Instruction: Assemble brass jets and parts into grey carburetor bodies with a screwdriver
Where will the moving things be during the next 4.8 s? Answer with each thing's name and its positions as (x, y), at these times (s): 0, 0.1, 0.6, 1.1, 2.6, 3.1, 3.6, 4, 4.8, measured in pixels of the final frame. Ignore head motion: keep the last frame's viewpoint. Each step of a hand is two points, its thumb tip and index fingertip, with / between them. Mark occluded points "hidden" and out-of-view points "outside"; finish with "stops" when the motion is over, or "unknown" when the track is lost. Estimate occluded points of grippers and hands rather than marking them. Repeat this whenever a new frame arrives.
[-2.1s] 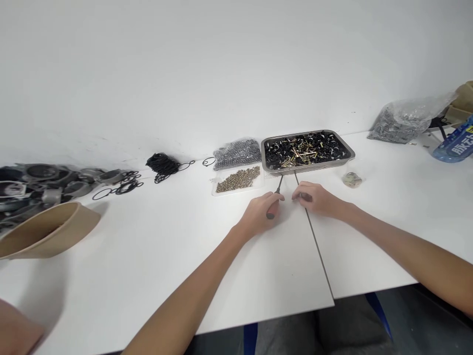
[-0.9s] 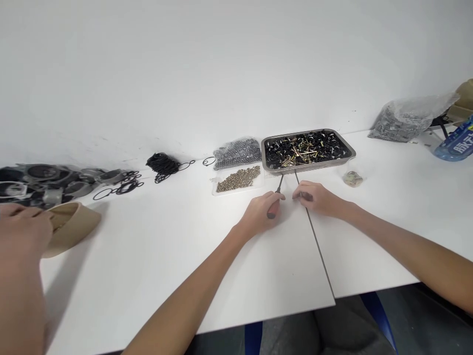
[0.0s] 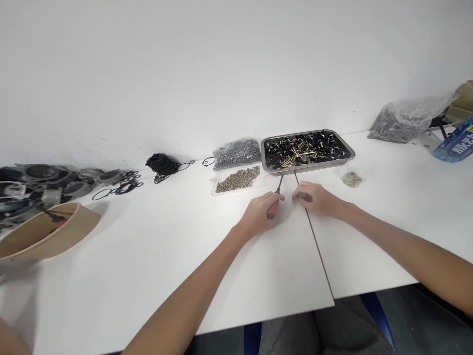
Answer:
red-handled screwdriver: (276, 201) (275, 201) (276, 201) (277, 201) (286, 207) (286, 207) (293, 199) (299, 193) (307, 200)
grey carburetor body: hidden hidden (149, 197) (149, 197) (143, 194) (139, 193) (230, 199) (296, 209) (289, 217)
left hand: (274, 210)/(283, 201) (274, 210)/(283, 201) (271, 212)/(283, 201) (271, 213)/(283, 202) (104, 184)/(102, 188) (33, 190)/(76, 201) (221, 186)/(217, 186) (293, 191)/(289, 191) (268, 189)/(271, 185)
right hand: (301, 199)/(294, 201) (302, 199)/(294, 201) (303, 199)/(294, 201) (303, 199)/(294, 202) (302, 198)/(296, 202) (302, 203)/(285, 202) (298, 207)/(300, 212) (308, 202)/(297, 191) (303, 194)/(297, 186)

